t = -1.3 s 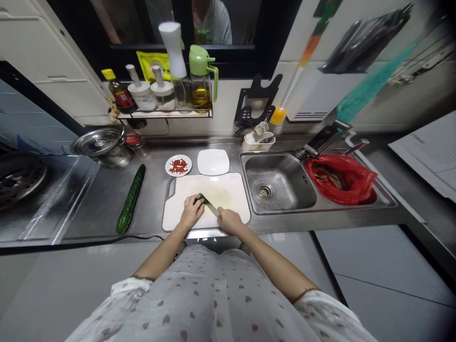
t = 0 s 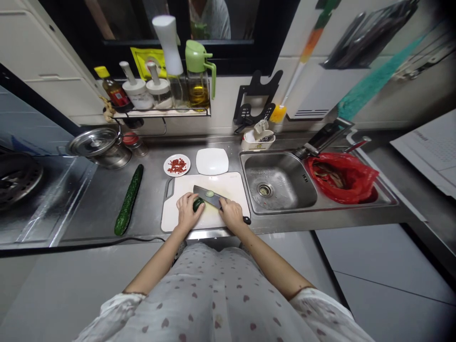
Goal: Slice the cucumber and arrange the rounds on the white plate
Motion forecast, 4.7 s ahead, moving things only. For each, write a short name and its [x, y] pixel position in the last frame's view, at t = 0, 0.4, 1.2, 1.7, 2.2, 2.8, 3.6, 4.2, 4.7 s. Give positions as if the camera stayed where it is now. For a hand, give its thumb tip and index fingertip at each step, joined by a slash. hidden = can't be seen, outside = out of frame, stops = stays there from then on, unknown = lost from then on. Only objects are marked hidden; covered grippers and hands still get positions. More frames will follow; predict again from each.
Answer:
kitchen knife with black handle: [215, 201] [215, 202] [224, 198] [224, 198] [224, 198] [221, 198] [213, 201] [209, 202] [208, 203]
thin cucumber slice: [209, 194] [201, 192] [186, 189] [181, 184] stops
left hand: [203, 204]/[199, 194] [209, 193]/[209, 189] [183, 188]/[181, 185] [179, 185]/[176, 181] [179, 185]/[176, 181] [181, 186]/[180, 183] [202, 207]/[201, 201] stops
right hand: [221, 209]/[221, 203] [221, 208]/[220, 200] [229, 208]/[230, 202] [230, 208]/[230, 201] [229, 207]/[230, 201] [229, 206]/[227, 203] [219, 209]/[219, 209] [216, 211]/[216, 209] [216, 211]/[215, 210]

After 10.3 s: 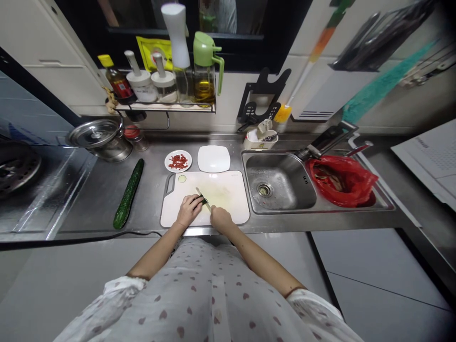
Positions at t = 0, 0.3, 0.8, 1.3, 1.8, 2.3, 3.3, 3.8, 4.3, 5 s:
kitchen knife with black handle: [208, 205] [210, 208] [209, 206] [207, 203] [207, 203] [211, 204] [220, 200] [222, 198] [226, 195] [225, 195]
thin cucumber slice: hidden hidden hidden hidden hidden [208, 199] [213, 193] [209, 184] [186, 179] [186, 178]
left hand: [201, 204]/[204, 198] [201, 203]/[204, 198] [201, 203]/[204, 198] [201, 203]/[204, 198] [201, 203]/[203, 198] [201, 203]/[202, 197] [213, 197]/[213, 190] [206, 182]/[206, 185] [184, 181]/[183, 180] [186, 182]/[185, 179]
right hand: [215, 214]/[212, 212] [216, 216]/[214, 216] [215, 214]/[213, 213] [212, 210]/[210, 208] [212, 210]/[211, 209] [218, 214]/[217, 212] [225, 208]/[225, 199] [226, 207]/[228, 198] [231, 204]/[232, 197] [230, 203]/[231, 197]

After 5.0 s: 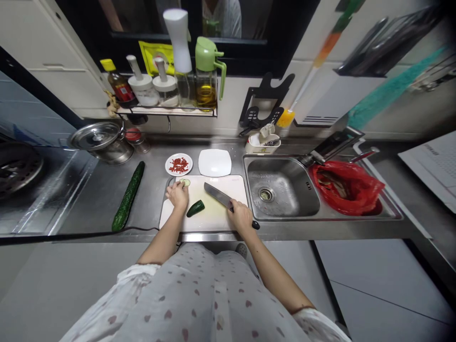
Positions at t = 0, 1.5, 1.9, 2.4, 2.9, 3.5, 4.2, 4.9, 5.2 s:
kitchen knife with black handle: [225, 200] [214, 200] [213, 203] [211, 204] [209, 205] [209, 208] [214, 216] [209, 209] [211, 214]
left hand: [186, 186]/[185, 183] [200, 208]/[200, 201] [197, 204]/[200, 200] [198, 205]/[199, 200] stops
right hand: [230, 209]/[231, 202] [218, 208]/[217, 205] [216, 210]/[218, 212] [216, 213]/[217, 213] [214, 216]/[215, 214] [214, 219]/[215, 218] [221, 229]/[221, 228] [214, 219]/[214, 218] [218, 226]/[218, 226]

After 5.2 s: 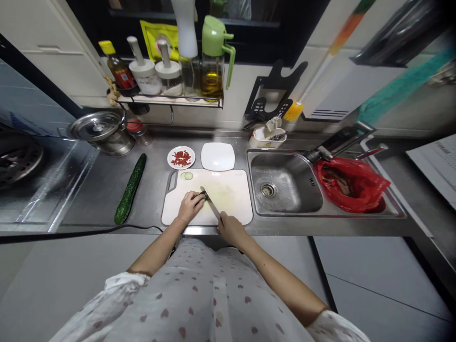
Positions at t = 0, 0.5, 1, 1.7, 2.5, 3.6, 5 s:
kitchen knife with black handle: [214, 208] [211, 203] [215, 209] [208, 201] [214, 209] stops
right hand: [221, 220]/[221, 220] [217, 213]/[216, 212] [220, 220]/[220, 219] [214, 210]/[213, 209] [221, 221]/[220, 220] [219, 218]/[218, 217] [217, 216]/[218, 215]

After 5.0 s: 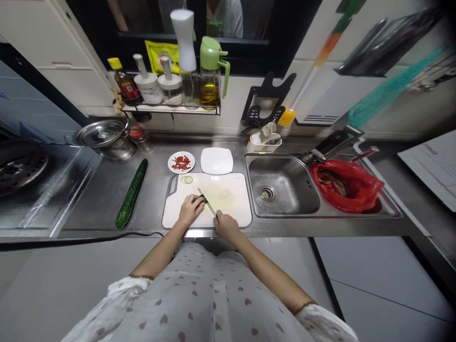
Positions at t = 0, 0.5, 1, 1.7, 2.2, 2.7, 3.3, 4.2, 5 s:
kitchen knife with black handle: [212, 209] [218, 210] [220, 206] [224, 206] [229, 203] [228, 203] [227, 201] [221, 200] [216, 202]
thin cucumber slice: hidden [209, 198] [207, 193] [208, 192] [200, 186] [193, 181] stops
left hand: [203, 203]/[205, 199] [203, 203]/[203, 196] [202, 194]/[199, 186] [210, 193]/[209, 189] unknown
right hand: [216, 218]/[217, 217] [225, 222]/[226, 220] [227, 219]/[226, 212] [232, 219]/[231, 210] [236, 218]/[236, 209] [235, 217]/[235, 211] [233, 215]/[233, 208] [225, 209]/[226, 209] [220, 211]/[221, 211]

